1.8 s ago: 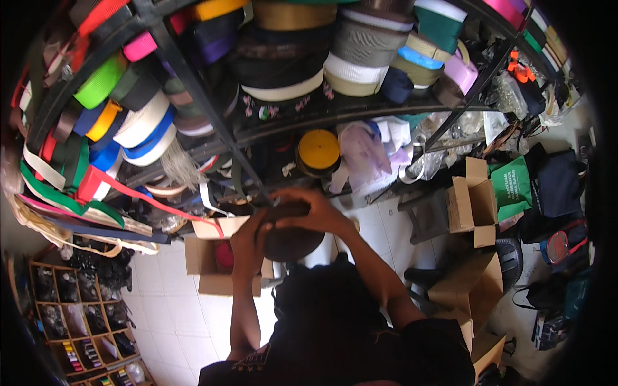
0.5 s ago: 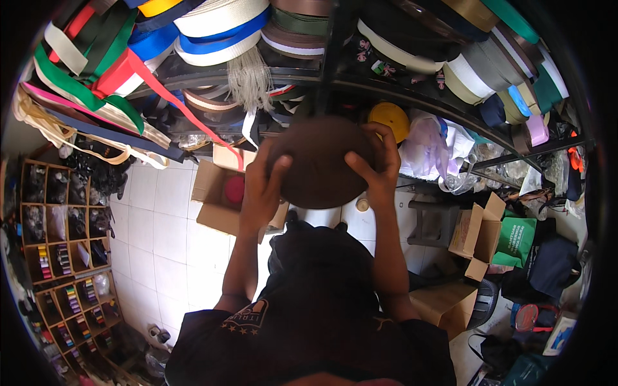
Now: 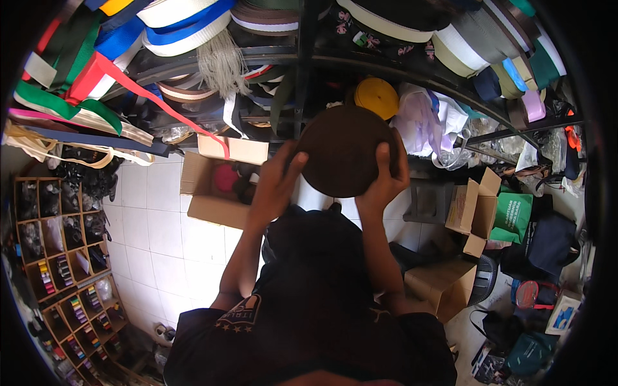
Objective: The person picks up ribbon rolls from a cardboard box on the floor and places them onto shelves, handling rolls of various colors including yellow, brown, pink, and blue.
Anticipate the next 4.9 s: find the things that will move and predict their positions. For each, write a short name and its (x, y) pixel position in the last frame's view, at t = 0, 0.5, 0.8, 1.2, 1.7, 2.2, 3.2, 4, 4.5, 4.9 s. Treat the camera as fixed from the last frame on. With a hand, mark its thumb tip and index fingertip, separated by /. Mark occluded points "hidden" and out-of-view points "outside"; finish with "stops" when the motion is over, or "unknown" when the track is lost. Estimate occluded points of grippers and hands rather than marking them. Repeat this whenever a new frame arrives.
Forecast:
large dark brown webbing roll: (346, 151) (361, 193) (379, 172) (399, 178) (396, 154) (447, 167) (564, 154) (549, 97) (543, 90) hidden
left hand: (311, 156)/(305, 147) (350, 176)/(343, 168) (361, 164)/(352, 154) (383, 165)/(371, 155) (379, 149)/(365, 134) (439, 149)/(429, 129) (558, 163)/(562, 134) (553, 139)/(546, 111) (554, 136)/(544, 107) (537, 182)/(535, 161)
right hand: (377, 148)/(386, 132) (383, 176)/(389, 162) (411, 180)/(419, 172) (420, 174)/(428, 160) (423, 156)/(426, 144) (462, 178)/(470, 171) (565, 170)/(566, 166) (556, 97)/(555, 91) (552, 91)/(552, 88) (567, 117)/(568, 111)

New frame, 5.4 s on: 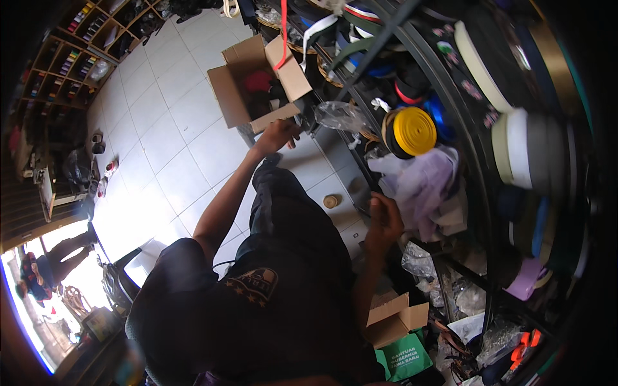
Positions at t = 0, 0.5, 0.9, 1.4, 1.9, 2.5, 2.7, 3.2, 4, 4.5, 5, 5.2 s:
pink ribbon roll: (258, 82) (258, 82) (269, 93) (269, 93) (257, 69) (248, 57) (263, 71) (341, 160) (376, 288) (378, 290) (401, 298) (424, 309)
left hand: (299, 128)/(297, 138) (259, 92)/(255, 90) (267, 97)/(261, 100) (266, 95)/(260, 98) (262, 81)/(253, 74) (240, 75)/(241, 64) (253, 86)/(263, 70) (345, 143)/(350, 139) (381, 269)/(381, 257) (382, 270)/(378, 264) (421, 291)/(419, 279) (447, 295)/(451, 282)
right hand: (381, 202)/(381, 196) (310, 189)/(313, 185) (307, 226)/(310, 226) (297, 222)/(299, 221) (298, 208)/(300, 207) (269, 106)/(298, 92) (272, 93)/(308, 72) (353, 171)/(374, 172) (387, 299)/(393, 292) (387, 301)/(394, 293) (414, 317)/(420, 304) (420, 332)/(427, 322)

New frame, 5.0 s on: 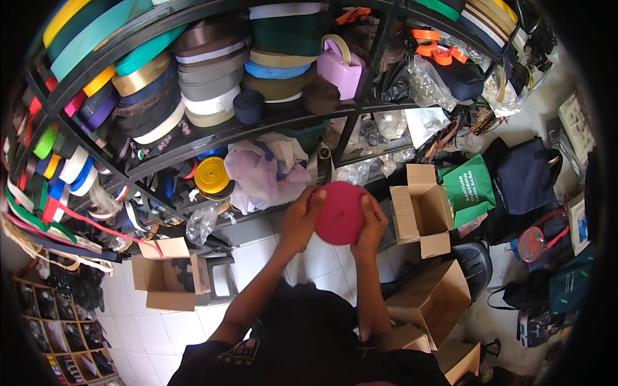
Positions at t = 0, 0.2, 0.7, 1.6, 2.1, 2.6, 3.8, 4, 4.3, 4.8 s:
pink ribbon roll: (340, 213) (345, 192) (409, 135) (370, 35) (366, 39) stops
left hand: (327, 196)/(327, 193) (324, 173)/(325, 163) (396, 131)/(389, 103) (411, 56)/(363, 46) (431, 88)/(393, 59) (250, 227)/(259, 240) (206, 275)/(195, 277) (206, 273)/(196, 275) (205, 277)/(197, 276) (214, 278)/(203, 274)
right hand: (365, 199)/(359, 191) (375, 195)/(371, 186) (441, 143)/(439, 133) (380, 5)/(375, 0) (380, 13)/(377, 8) (422, 97)/(412, 97) (334, 314)/(338, 312) (332, 322)/(336, 318) (333, 320)/(339, 318) (344, 319)/(350, 318)

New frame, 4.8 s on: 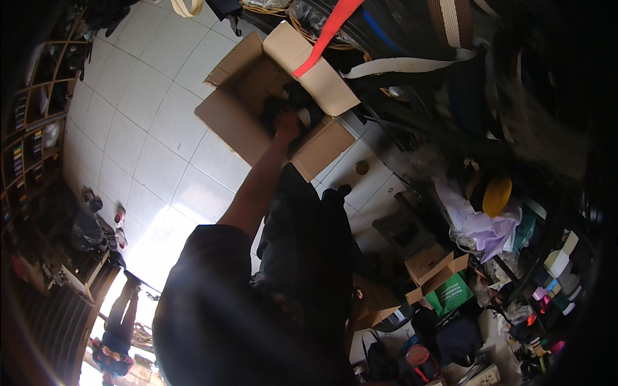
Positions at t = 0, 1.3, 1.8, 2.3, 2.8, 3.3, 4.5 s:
small dark brown webbing roll: (281, 116) (250, 139) (359, 191) (480, 278) (486, 323) (485, 319) (476, 296)
left hand: (295, 129)/(287, 110) (263, 145)/(258, 112) (331, 184)/(370, 146) (445, 231)/(467, 198) (455, 262)/(477, 252) (467, 266)/(477, 243) (478, 262)/(482, 248)
right hand: (355, 292)/(354, 290) (349, 218)/(350, 213) (332, 182)/(352, 139) (446, 254)/(472, 227) (462, 288)/(496, 278) (484, 292)/(492, 288) (483, 263)/(482, 248)

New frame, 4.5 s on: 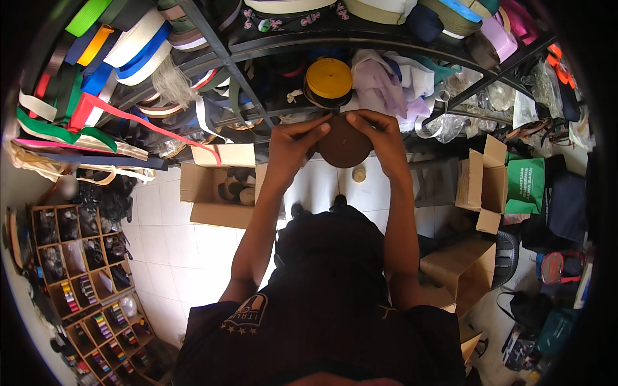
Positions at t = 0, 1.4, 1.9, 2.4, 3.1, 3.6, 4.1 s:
small dark brown webbing roll: (344, 141) (337, 76) (339, 74) (339, 67) (328, 72) stops
beige webbing roll: (248, 196) (248, 196) (248, 196) (248, 196) (262, 195) (270, 195) (262, 200)
left hand: (327, 126)/(328, 115) (318, 70)/(311, 67) (334, 70)/(317, 58) (338, 68)/(326, 57) (238, 188)/(236, 185) (267, 202)/(261, 194) (258, 195)/(253, 197)
right hand: (348, 118)/(344, 114) (339, 94)/(353, 71) (329, 78)/(358, 72) (333, 74)/(367, 70) (337, 99)/(371, 88) (372, 162)/(397, 159) (378, 173)/(395, 169)

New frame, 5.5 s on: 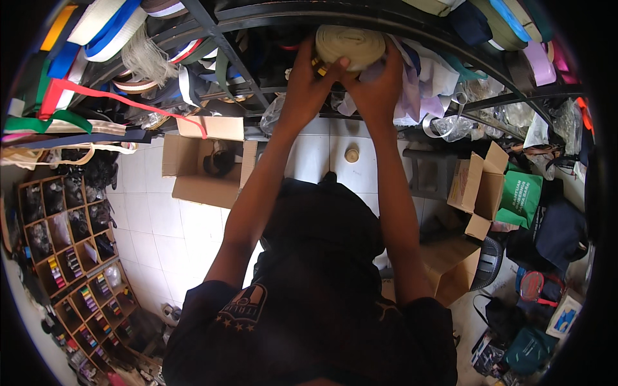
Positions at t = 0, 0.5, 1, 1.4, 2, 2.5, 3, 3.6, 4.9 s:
beige webbing roll: (350, 46) (346, 39) (342, 38) (335, 40) stops
left hand: (349, 63)/(326, 36) (347, 63)/(321, 41) (290, 128)/(290, 122) (219, 167)/(219, 168) (242, 170)/(224, 156) (244, 155)/(223, 152) (257, 147)/(253, 153) (255, 146)/(261, 146) (237, 173)/(243, 168)
right hand: (336, 67)/(381, 38) (340, 57)/(373, 29) (327, 60)/(373, 27) (333, 57)/(382, 29) (364, 105)/(401, 98) (371, 151)/(390, 146) (366, 154)/(385, 144) (247, 161)/(246, 152) (221, 162)/(228, 154)

